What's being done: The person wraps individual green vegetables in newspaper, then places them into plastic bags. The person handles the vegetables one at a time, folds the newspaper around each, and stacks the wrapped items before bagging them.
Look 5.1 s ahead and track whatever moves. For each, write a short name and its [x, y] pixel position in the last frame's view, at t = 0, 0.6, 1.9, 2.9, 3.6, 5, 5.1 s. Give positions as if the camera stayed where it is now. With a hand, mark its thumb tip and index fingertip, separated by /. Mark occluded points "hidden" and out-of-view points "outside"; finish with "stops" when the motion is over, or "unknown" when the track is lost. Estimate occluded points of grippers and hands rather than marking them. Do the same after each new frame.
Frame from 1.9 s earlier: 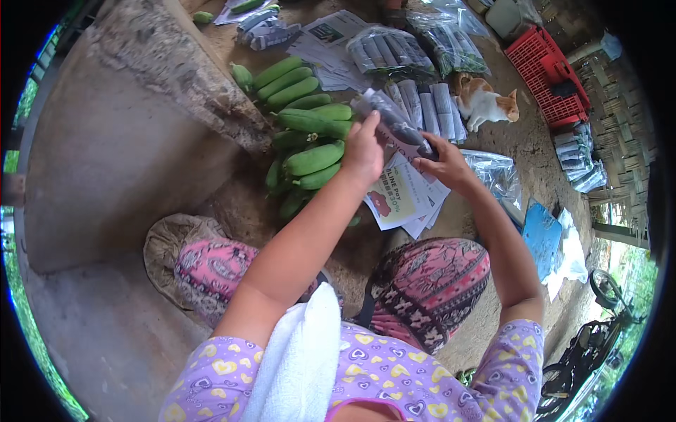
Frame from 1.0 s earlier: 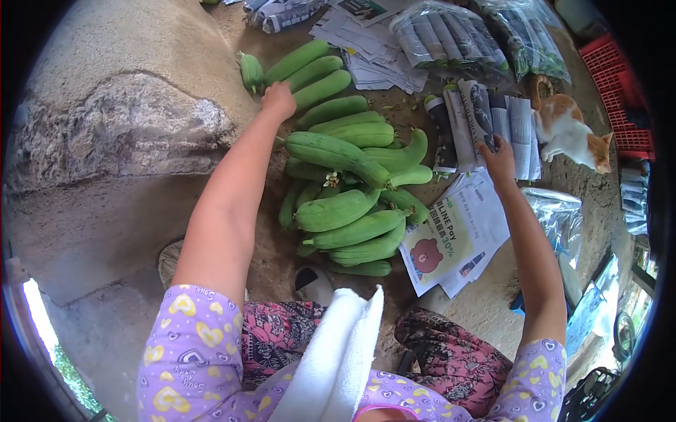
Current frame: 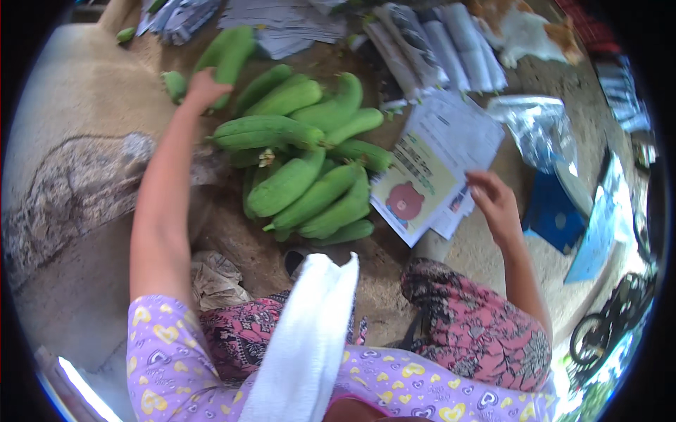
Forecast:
green gourd: [231, 63] [483, 190] [425, 174] [414, 176] [434, 100] hidden hidden
newspaper sheet with green bear advert: [420, 181] [425, 178] [430, 160] [416, 176] [438, 100] [472, 45] [472, 45]
left hand: [229, 87]/[214, 69] [411, 233]/[428, 203] [411, 179]/[414, 176] [412, 156]/[418, 157] [447, 124]/[441, 110] [213, 78]/[195, 60] [220, 78]/[199, 59]
right hand: [472, 192]/[469, 177] [491, 196]/[477, 178] [433, 183]/[434, 169] [420, 167]/[416, 158] [442, 136]/[456, 109] [514, 176]/[517, 161] [513, 173]/[516, 157]

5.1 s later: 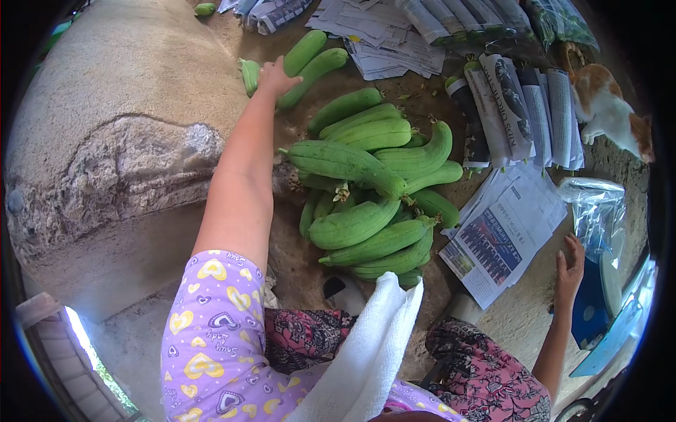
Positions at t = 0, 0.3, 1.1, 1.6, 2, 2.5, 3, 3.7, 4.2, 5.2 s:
green gourd: [300, 55] [299, 56] [544, 234] [493, 232] [494, 231] [495, 237] [495, 250] stops
newspaper sheet with group photo: [492, 245] [492, 245] [492, 245] [492, 245] [493, 250] [500, 260] [505, 241] [506, 239] [508, 238] [502, 235]
left hand: [294, 81]/[274, 55] [297, 75]/[279, 58] [525, 267]/[526, 236] [442, 262]/[449, 256] [452, 260]/[453, 257] [463, 275]/[466, 272] [469, 259]/[471, 255] [471, 261]/[475, 253] [477, 252]/[478, 246] [486, 253]/[482, 239]
right hand: [560, 251]/[567, 236] [559, 232]/[564, 215] [522, 292]/[515, 237] [493, 262]/[511, 234] [495, 260]/[512, 235] [499, 260]/[513, 236] [490, 271]/[492, 263] [500, 269]/[498, 269] [499, 268]/[498, 264] [495, 257]/[500, 253]

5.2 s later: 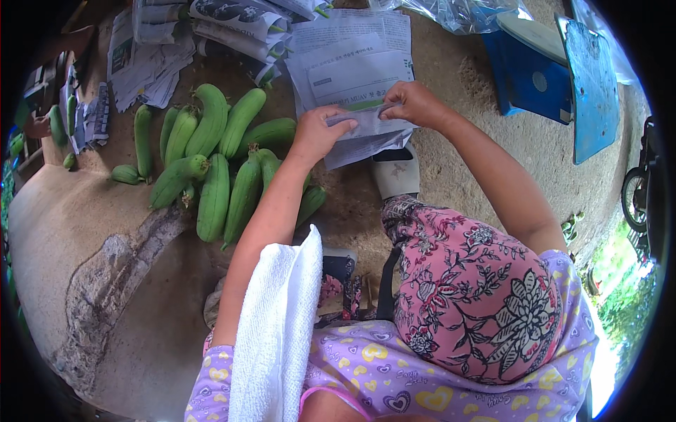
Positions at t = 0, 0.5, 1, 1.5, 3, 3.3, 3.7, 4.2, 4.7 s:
green gourd: [364, 108] [364, 109] [373, 105] [369, 107] [315, 91] outside outside hidden hidden
newspaper sheet with group photo: [359, 95] [359, 97] [368, 101] [366, 100] [312, 91] outside outside outside outside
left hand: [355, 123]/[347, 115] [348, 121]/[342, 118] [337, 105]/[334, 103] [352, 147]/[356, 152] [321, 87]/[326, 85] [316, 72]/[306, 43] [136, 136]/[126, 129] [175, 146]/[166, 132] [162, 142]/[144, 134]
right hand: [381, 117]/[386, 108] [382, 107]/[387, 105] [371, 131]/[359, 118] [365, 126]/[355, 104] [354, 126]/[336, 81] [333, 29]/outside outside [401, 2]/outside [458, 100]/[455, 79]

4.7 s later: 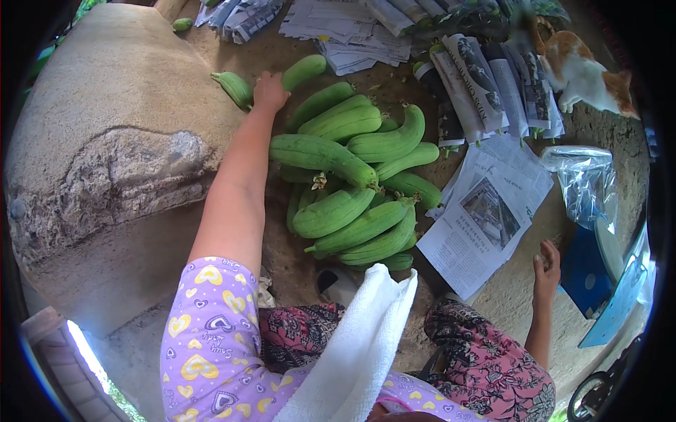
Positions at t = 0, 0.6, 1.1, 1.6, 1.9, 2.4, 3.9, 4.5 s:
green gourd: [293, 77] [381, 47] [490, 225] [471, 219] [482, 228] [482, 226] [463, 210] [508, 99]
newspaper sheet with dark photo: [477, 227] [477, 227] [477, 227] [477, 221] [476, 214] [480, 211] [459, 211] [504, 98]
left hand: [286, 95]/[277, 72] [376, 61]/[379, 46] [427, 258]/[443, 245] [436, 250]/[437, 248] [462, 225]/[463, 218] [468, 208]/[465, 201] [471, 199]/[467, 191] [518, 165]/[503, 126]
right hand: [536, 258]/[544, 243] [547, 221]/[554, 190] [483, 261]/[499, 230] [477, 245]/[488, 217] [488, 237]/[490, 220] [487, 233]/[493, 228] [484, 216]/[502, 195] [510, 134]/[526, 106]

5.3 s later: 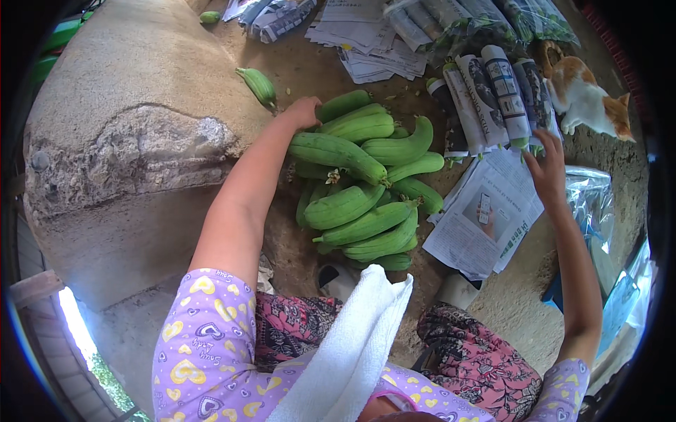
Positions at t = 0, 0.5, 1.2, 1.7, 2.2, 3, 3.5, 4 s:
green gourd: [340, 105] [345, 104] [491, 139] [469, 215] [464, 219] [472, 214] [471, 223] [462, 216]
left hand: [318, 126]/[319, 102] [332, 120]/[327, 100] [497, 183]/[509, 154] [432, 252]/[439, 246] [447, 242]/[449, 240] [464, 204]/[461, 196] [470, 211]/[470, 215] [469, 197]/[465, 193]
right hand: [529, 154]/[536, 132] [531, 208]/[537, 189] [509, 217]/[503, 180] [478, 242]/[488, 223] [477, 238]/[484, 223] [475, 230]/[480, 220] [472, 229]/[476, 214] [480, 225]/[482, 207]

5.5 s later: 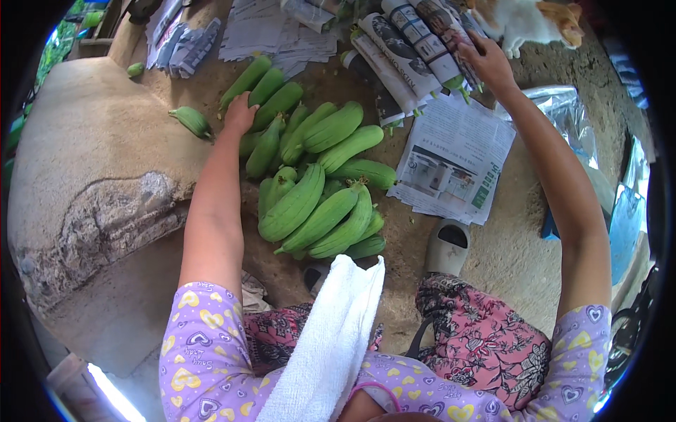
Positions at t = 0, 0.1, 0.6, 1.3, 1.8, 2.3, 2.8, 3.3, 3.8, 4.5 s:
green gourd: [263, 90] [257, 88] [439, 138] [428, 158] [429, 166] [450, 169] [435, 160] [424, 181] [410, 157] [461, 141]
newspaper sheet with green lettering: [454, 158] [454, 158] [454, 158] [454, 158] [466, 174] [473, 173] [458, 163] [450, 192] [431, 167] [482, 144]
left hand: [256, 106]/[247, 91] [250, 105]/[240, 91] [432, 169]/[432, 146] [407, 198]/[418, 183] [415, 200]/[419, 195] [429, 168]/[434, 161] [424, 169]/[427, 174] [406, 152]/[413, 154] [403, 126]/[399, 131] [437, 131]/[424, 114]
right hand: [459, 46]/[469, 32] [480, 42]/[487, 31] [463, 207]/[458, 162] [443, 179]/[449, 153] [447, 183]/[449, 157] [434, 201]/[434, 189] [431, 181]/[433, 149] [423, 185]/[424, 168] [413, 171]/[418, 155] [474, 165]/[460, 150]

